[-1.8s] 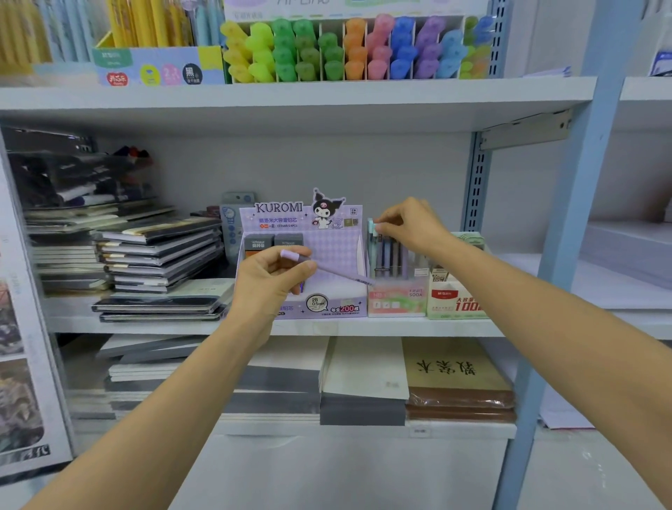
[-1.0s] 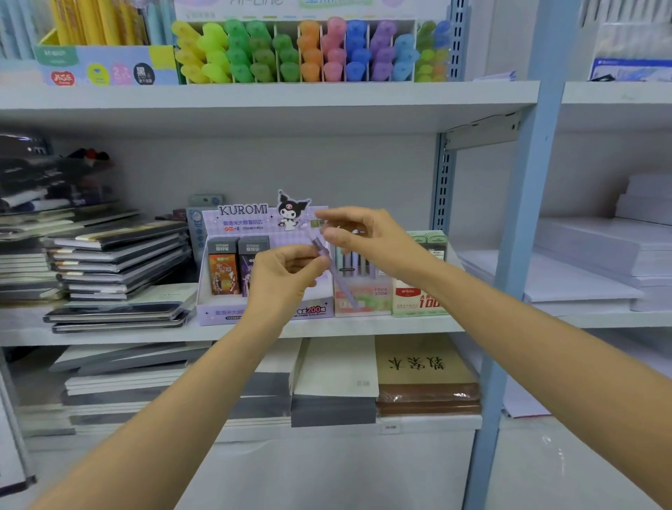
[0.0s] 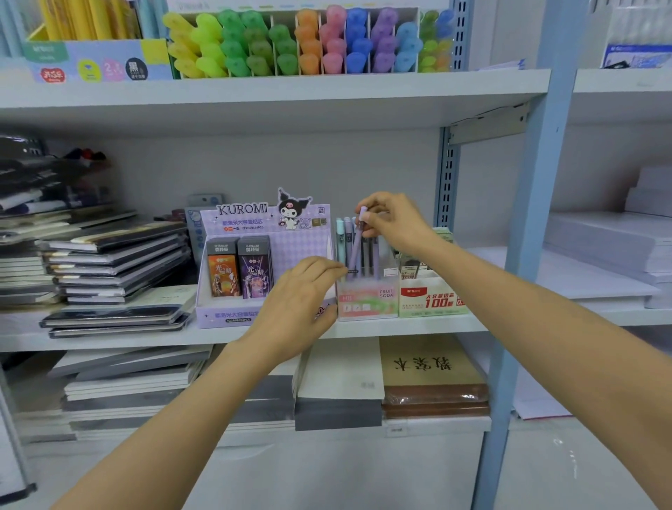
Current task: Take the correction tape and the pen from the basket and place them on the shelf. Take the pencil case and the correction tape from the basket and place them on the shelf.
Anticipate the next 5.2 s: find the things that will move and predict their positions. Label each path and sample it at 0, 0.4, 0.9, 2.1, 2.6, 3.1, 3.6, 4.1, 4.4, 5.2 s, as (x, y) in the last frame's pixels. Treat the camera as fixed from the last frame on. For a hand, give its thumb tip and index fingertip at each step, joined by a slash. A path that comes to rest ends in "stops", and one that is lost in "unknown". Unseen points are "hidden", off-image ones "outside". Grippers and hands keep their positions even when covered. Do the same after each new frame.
left hand: (334, 301)/(346, 264) (333, 305)/(346, 258) (329, 318)/(340, 278) outside outside outside outside outside outside outside
right hand: (364, 213)/(359, 213) (363, 217)/(359, 211) (361, 220)/(353, 213) outside outside outside outside outside outside outside

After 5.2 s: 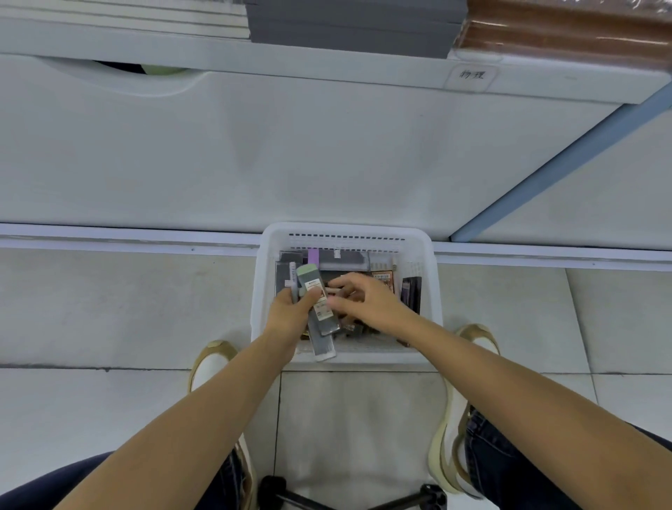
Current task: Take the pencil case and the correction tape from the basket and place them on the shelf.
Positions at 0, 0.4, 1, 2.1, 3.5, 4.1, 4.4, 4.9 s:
pale grey pen: (293, 284) (257, 275) (249, 227) hidden hidden hidden hidden hidden
green-capped lead case: (318, 300) (281, 287) (265, 235) hidden hidden hidden hidden hidden
green-capped lead case: (320, 336) (285, 328) (267, 297) hidden hidden hidden hidden hidden
purple Kuromi lead case: (338, 259) (329, 263) (304, 229) hidden hidden hidden hidden hidden
left hand: (318, 288)/(319, 292) (284, 276)/(288, 277) (297, 237)/(289, 252) unknown
right hand: (326, 301)/(328, 282) (331, 278)/(335, 252) (305, 234)/(308, 173) unknown

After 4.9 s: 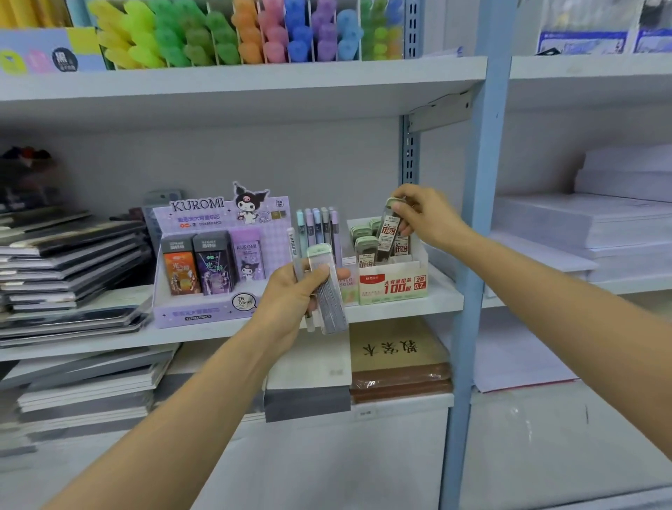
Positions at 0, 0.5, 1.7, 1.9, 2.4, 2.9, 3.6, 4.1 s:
pale grey pen: (298, 271) (298, 279) (317, 270) (315, 270) (314, 268) (314, 275) (294, 248) (319, 285)
green-capped lead case: (388, 230) (386, 246) (395, 249) stops
green-capped lead case: (328, 288) (332, 294) (385, 239) (390, 225) (372, 240) (364, 250) stops
left hand: (324, 264)/(334, 265) (331, 271)/(333, 266) (342, 265)/(351, 261) (338, 272)/(343, 257) (329, 269)/(333, 263) (324, 270)/(337, 271) (275, 244)/(281, 243) (320, 258)/(311, 254)
right hand: (394, 203)/(390, 206) (385, 228)/(382, 221) (394, 206)/(386, 212) (396, 193)/(391, 196) (368, 220)/(363, 208) (363, 212)/(362, 213) (343, 266)/(336, 258) (303, 237)/(301, 235)

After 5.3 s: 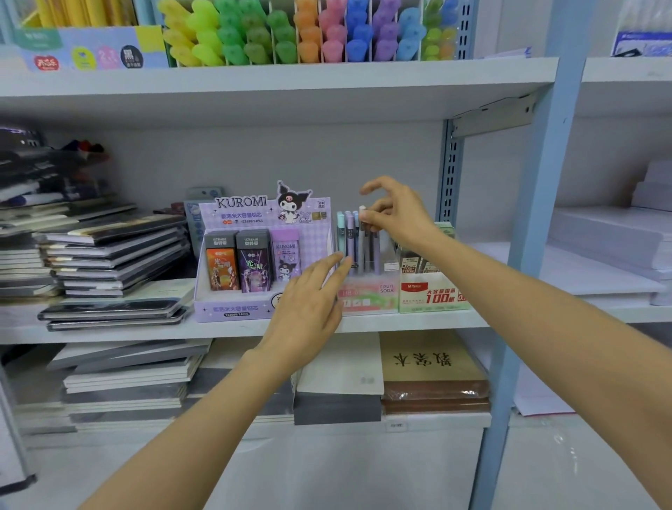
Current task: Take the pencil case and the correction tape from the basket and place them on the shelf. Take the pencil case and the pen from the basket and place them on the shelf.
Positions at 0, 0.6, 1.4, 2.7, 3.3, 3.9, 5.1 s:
purple and yellow pen: hidden hidden outside outside outside (228, 479) (213, 316)
purple Kuromi lead case: hidden hidden outside outside outside (305, 455) (298, 241)
black illustrated lead case: hidden hidden outside outside outside (255, 486) (242, 322)
left hand: (339, 296)/(349, 256) (310, 364)/(325, 338) outside outside outside (271, 440)/(235, 443) (238, 299)/(244, 294)
right hand: (362, 214)/(361, 202) (329, 286)/(325, 289) outside outside outside (326, 473)/(317, 454) (307, 219)/(304, 216)

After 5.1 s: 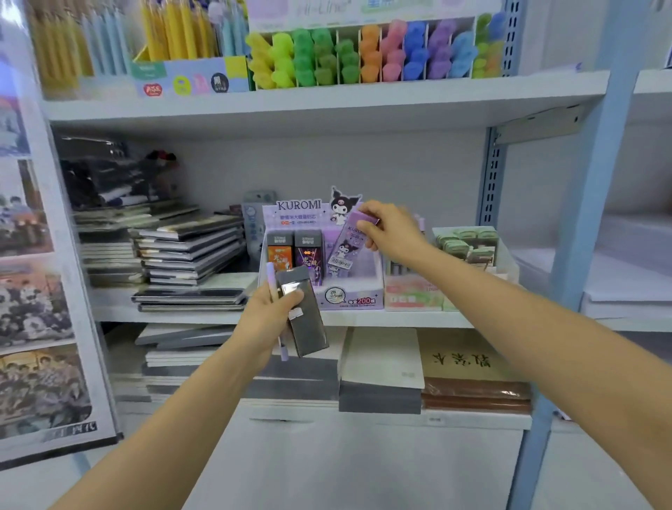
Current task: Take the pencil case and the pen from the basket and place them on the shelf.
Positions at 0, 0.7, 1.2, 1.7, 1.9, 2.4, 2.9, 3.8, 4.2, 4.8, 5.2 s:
purple and yellow pen: (276, 305) (276, 308) (271, 289) (312, 278) (307, 292) (301, 270) (270, 282) (269, 280) (316, 277) (378, 298) (430, 226)
purple Kuromi lead case: (352, 241) (337, 255) stops
black illustrated lead case: (302, 311) (298, 312) (305, 294) (342, 285) (343, 275) (369, 228) (328, 248) (306, 265) stops
left hand: (299, 290)/(303, 287) (298, 289)/(304, 283) (304, 275)/(304, 264) (353, 294)/(342, 277) (337, 283)/(345, 283) (302, 280)/(316, 273) (271, 291)/(285, 284) (273, 288)/(288, 281) (314, 294)/(316, 290) (383, 275)/(375, 272) (404, 299)/(398, 257)
right hand: (361, 221)/(357, 218) (334, 238)/(335, 230) (313, 271)/(316, 254) (340, 250)/(352, 240) (351, 243)/(348, 224) (375, 205)/(375, 197) (333, 224)/(330, 216) (299, 240)/(300, 231) (347, 246)/(342, 240) (383, 253)/(384, 246) (454, 191)/(450, 187)

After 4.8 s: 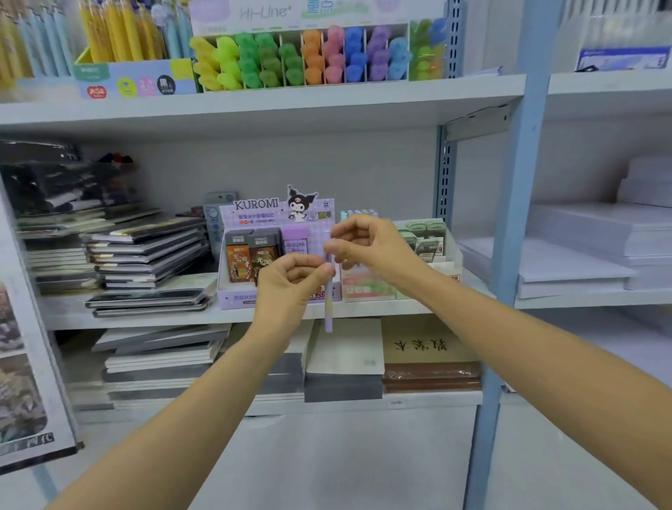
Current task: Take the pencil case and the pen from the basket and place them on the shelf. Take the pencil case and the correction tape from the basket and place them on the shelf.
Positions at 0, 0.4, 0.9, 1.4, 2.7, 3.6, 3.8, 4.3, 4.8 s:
purple and yellow pen: (329, 289) (378, 219) (377, 218) (371, 233) (369, 233) (369, 239) hidden hidden hidden
left hand: (329, 266)/(323, 264) (353, 289)/(347, 249) (346, 295)/(351, 250) (342, 293)/(351, 252) (344, 294)/(352, 253) (352, 294)/(355, 249) (336, 314)/(344, 274) outside outside
right hand: (328, 246)/(330, 239) (393, 186)/(391, 182) (387, 190)/(385, 186) (374, 206)/(373, 200) (370, 205)/(370, 202) (368, 219)/(367, 208) (349, 237)/(346, 237) outside outside

